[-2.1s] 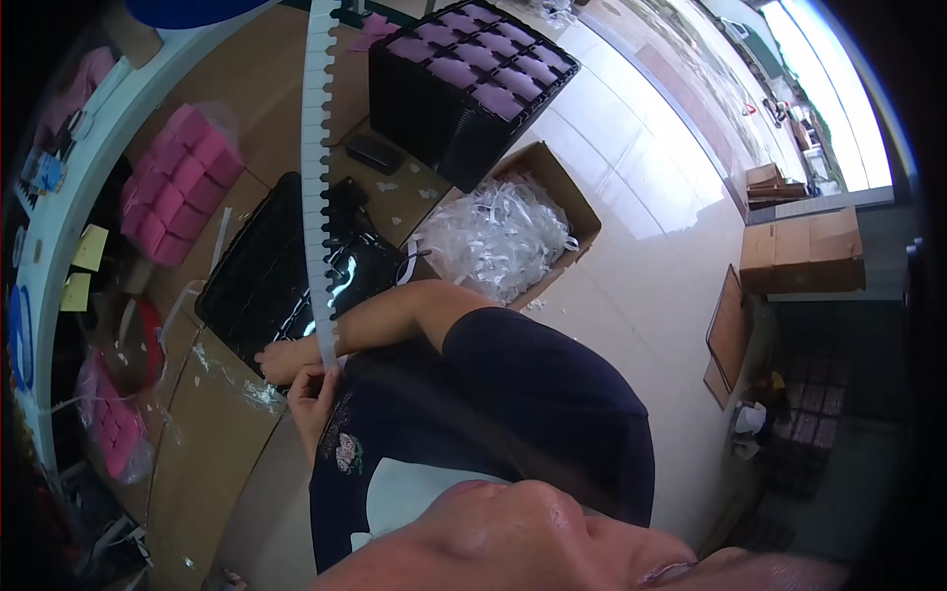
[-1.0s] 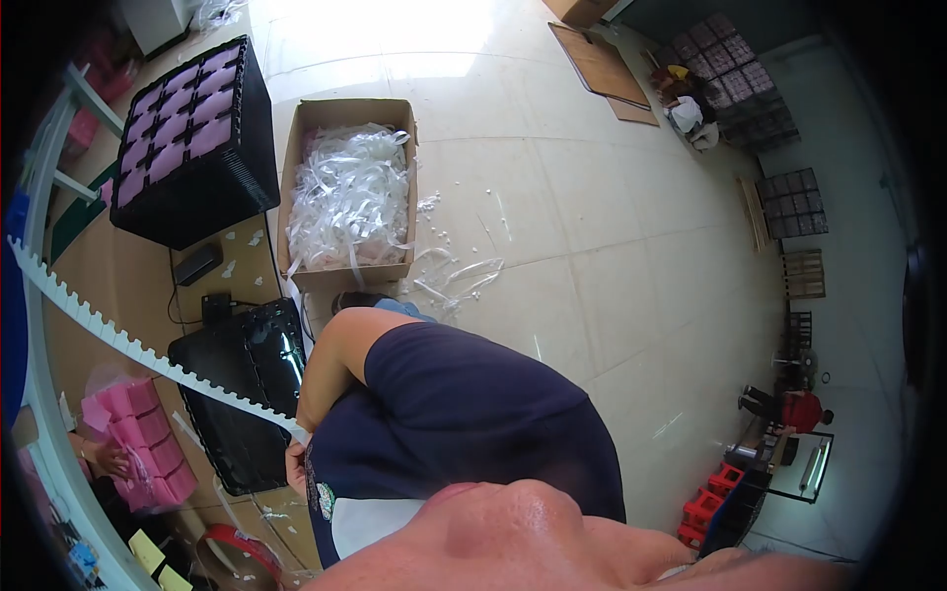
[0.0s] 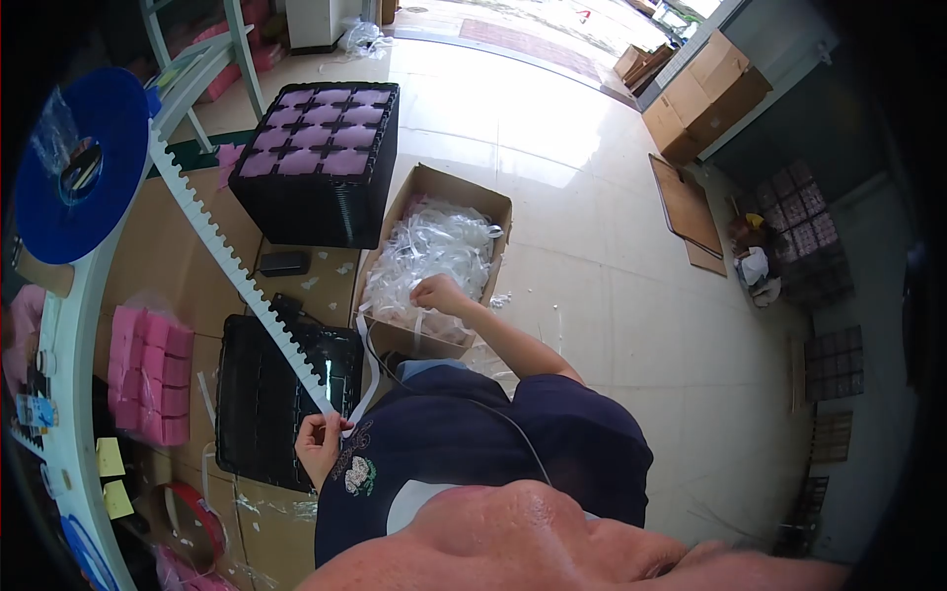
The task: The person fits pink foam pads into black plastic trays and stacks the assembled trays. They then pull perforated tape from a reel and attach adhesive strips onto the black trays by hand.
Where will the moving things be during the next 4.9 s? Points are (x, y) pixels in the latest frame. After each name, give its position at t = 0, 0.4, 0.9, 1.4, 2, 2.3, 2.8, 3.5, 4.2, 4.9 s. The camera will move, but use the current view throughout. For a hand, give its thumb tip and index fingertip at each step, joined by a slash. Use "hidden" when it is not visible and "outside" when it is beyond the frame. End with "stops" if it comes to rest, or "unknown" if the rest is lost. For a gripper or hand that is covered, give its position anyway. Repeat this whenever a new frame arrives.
pink foam pad sheet: hidden hidden hidden hidden hidden (138, 364) (126, 362) (227, 409) (236, 402) (234, 443)
white perforated tape strip: (237, 273) (247, 255) (239, 249) (239, 231) (239, 231) (239, 231) (245, 222) (234, 236) stops
left hand: (333, 413)/(334, 420) (339, 384)/(339, 389) (336, 340)/(337, 340) (331, 356)/(314, 345) (154, 381)/(147, 379) (140, 375)/(132, 375) (145, 389)/(122, 379) (239, 426)/(214, 415) (239, 414)/(207, 395) (225, 455)/(209, 454)
right hand: (416, 303)/(414, 299) (431, 291)/(432, 284) (427, 303)/(428, 297) (376, 266)/(370, 259) (332, 270)/(327, 267) (372, 275)/(367, 272) (275, 288)/(272, 280) (231, 405)/(216, 399) (227, 397)/(218, 401) (237, 395)/(230, 396)

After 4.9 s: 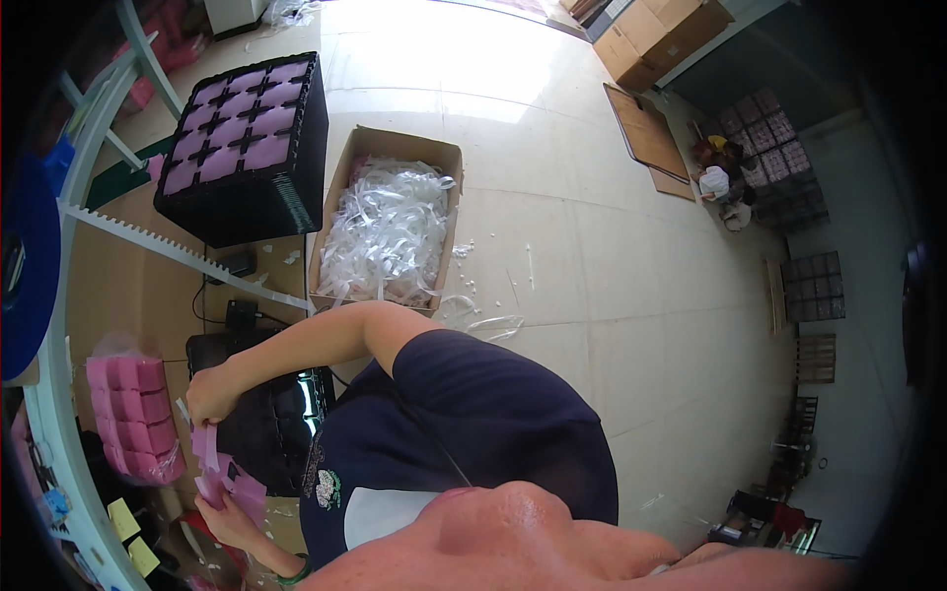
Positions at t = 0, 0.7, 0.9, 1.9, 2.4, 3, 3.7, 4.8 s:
pink foam pad sheet: (223, 473) (236, 440) (238, 440) (208, 435) (241, 439) (243, 431) (245, 418) (255, 409)
left hand: (219, 486)/(205, 489) (280, 509)/(269, 505) (287, 508)/(276, 504) (265, 489)/(256, 483) (297, 489)/(286, 483) (301, 485)/(287, 479) (300, 485)/(289, 478) (310, 486)/(298, 477)
right hand: (213, 425)/(208, 427) (279, 392)/(267, 401) (281, 388)/(268, 397) (253, 363)/(242, 373) (276, 361)/(265, 368) (284, 364)/(275, 368) (294, 363)/(285, 364) (297, 360)/(298, 357)

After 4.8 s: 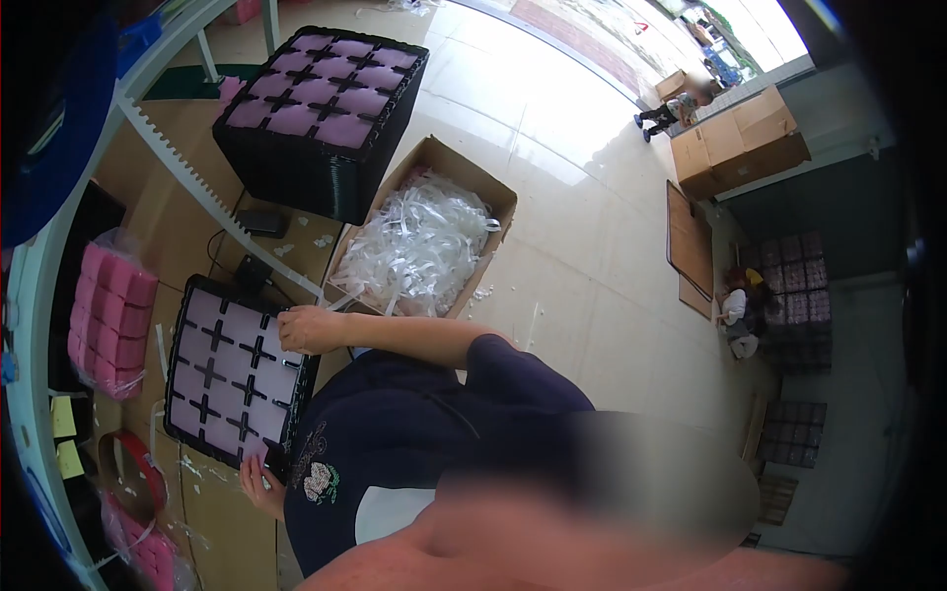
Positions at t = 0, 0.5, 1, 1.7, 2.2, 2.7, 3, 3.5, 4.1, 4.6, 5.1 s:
left hand: (259, 467)/(251, 455) (277, 481)/(262, 462) (278, 478)/(266, 462) (192, 429)/(186, 414) (188, 437)/(182, 427) (189, 436)/(180, 425) (187, 437)/(177, 421) (232, 474)/(221, 453) (262, 464)/(254, 452) (272, 479)/(264, 465) (270, 479)/(262, 466)
right hand: (294, 347)/(295, 344) (293, 329)/(287, 325) (279, 334)/(274, 331) (201, 348)/(194, 357) (210, 303)/(204, 311) (212, 306)/(201, 308) (209, 311)/(200, 313) (272, 322)/(257, 332) (292, 339)/(274, 344) (297, 336)/(280, 351) (293, 335)/(276, 344)

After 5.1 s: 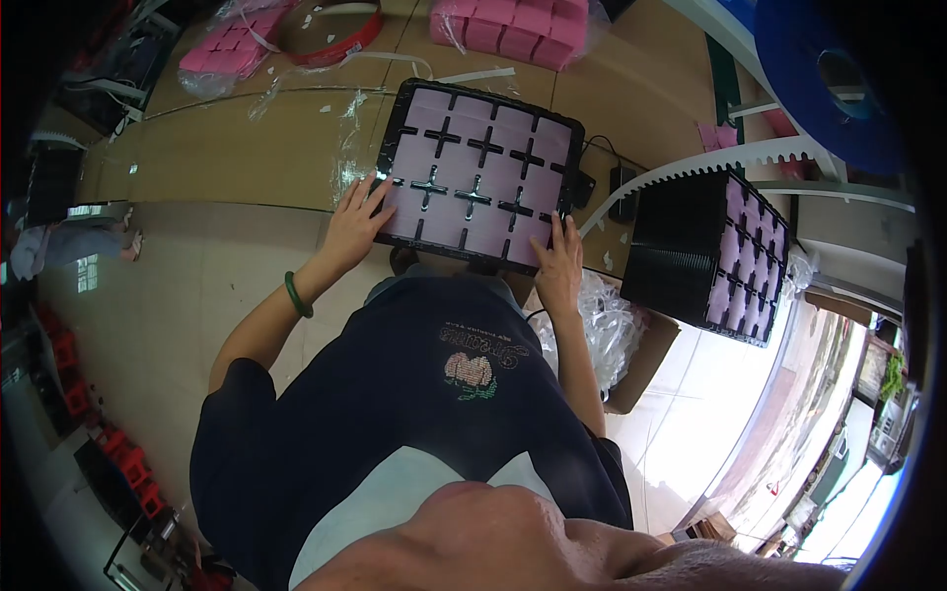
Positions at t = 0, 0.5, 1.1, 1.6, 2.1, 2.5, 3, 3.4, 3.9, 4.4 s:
black plastic tray: (478, 176) (478, 176) (478, 176) (476, 176) (501, 166) (738, 304) (739, 267) (737, 264) (749, 259) (749, 259)
pink foam pad sheet: (478, 174) (478, 174) (478, 174) (476, 177) (501, 166) (738, 304) (739, 267) (737, 264) (749, 259) (749, 259)
white perforated tape strip: (681, 167) (681, 167) (681, 167) (681, 167) (681, 167) (681, 167) (681, 167) (681, 167) (696, 146) (678, 135)
left hand: (375, 225)/(389, 214) (382, 224)/(394, 213) (389, 221)/(399, 212) (375, 163)/(375, 156) (369, 152)/(372, 136) (653, 248)/(664, 227) (716, 240)/(709, 214) (714, 251)/(709, 219) (636, 211)/(621, 207) (607, 207)/(607, 213)
right hand: (545, 259)/(535, 240) (544, 261)/(536, 251) (545, 260)/(529, 239) (571, 213)/(577, 204) (609, 225)/(614, 215) (774, 406)/(773, 395) (794, 295)/(784, 304) (787, 286)/(784, 291) (663, 248)/(663, 236) (612, 232)/(613, 225)

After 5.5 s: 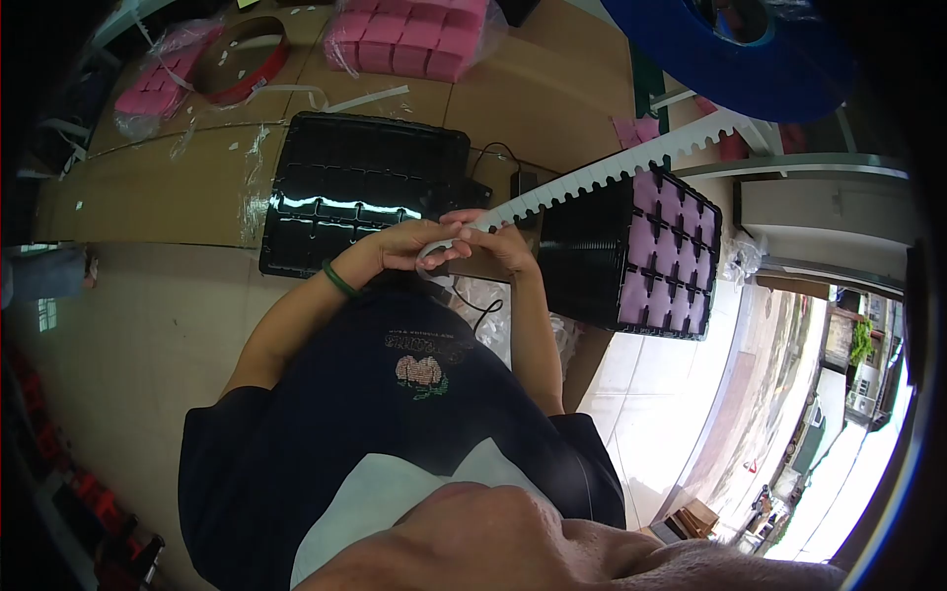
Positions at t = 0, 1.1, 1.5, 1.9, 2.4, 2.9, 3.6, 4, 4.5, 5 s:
white perforated tape strip: (592, 174) (562, 118) (547, 118) (555, 131) (545, 98) (523, 107) (550, 102) (518, 88) (531, 101) (536, 104)
blue tape reel: (732, 37) (729, 18) outside (721, 8) (723, 22) outside (728, 7) (732, 64) outside (713, 15)
left hand: (455, 221)/(464, 256) (432, 174)/(425, 169) (435, 175)/(429, 166) (440, 172)/(437, 167) (439, 175)/(437, 176) (414, 195)/(437, 198) (428, 184)/(429, 158) (427, 190)/(435, 168) (438, 190)/(439, 172) (436, 200)/(438, 168)
right hand: (462, 227)/(452, 217) (448, 150)/(454, 143) (444, 151)/(447, 146) (444, 150)/(447, 143) (444, 150)/(444, 144) (441, 200)/(444, 194) (449, 153)/(453, 148) (444, 155)/(448, 148) (442, 156)/(453, 149) (458, 155)/(462, 149)

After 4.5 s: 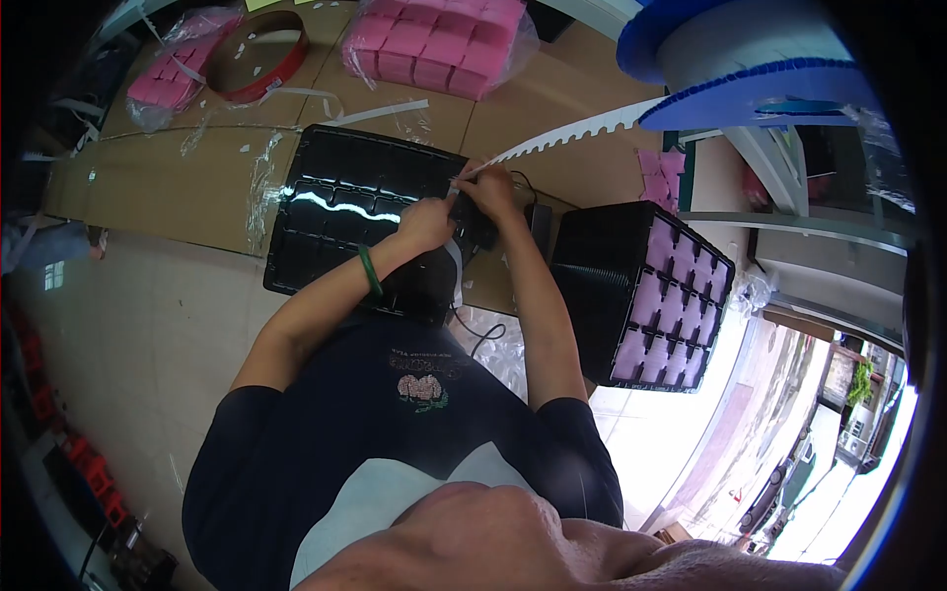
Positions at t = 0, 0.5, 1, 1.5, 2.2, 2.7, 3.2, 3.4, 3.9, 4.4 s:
white perforated tape strip: (555, 136) (560, 145) (582, 183) (504, 134) (470, 197) (452, 243) (450, 232) (446, 222) (458, 223) (472, 212)
blue tape reel: (747, 66) (763, 84) (790, 98) (770, 63) (794, 95) (806, 108) (809, 114) (805, 105) stops
small white adhesive tab: hidden hidden hidden (431, 259) (318, 161) (312, 158) (310, 159) (308, 161) (312, 160) (350, 183)
left hand: (447, 224)/(450, 203) (442, 243)/(448, 207) (429, 266)/(438, 261) (399, 261)/(404, 253) (339, 295)/(350, 293) (319, 275)/(330, 276) (317, 269)/(329, 269) (316, 267)/(327, 268) (319, 265)/(329, 267) (318, 273)/(327, 274)
right hand: (455, 187)/(467, 181) (471, 191)/(476, 184) (447, 249)/(446, 227) (440, 268)/(439, 264) (322, 152)/(329, 149) (315, 154)/(319, 149) (313, 152)/(315, 151) (313, 159)/(314, 157) (316, 149)/(318, 150) (356, 182)/(363, 179)

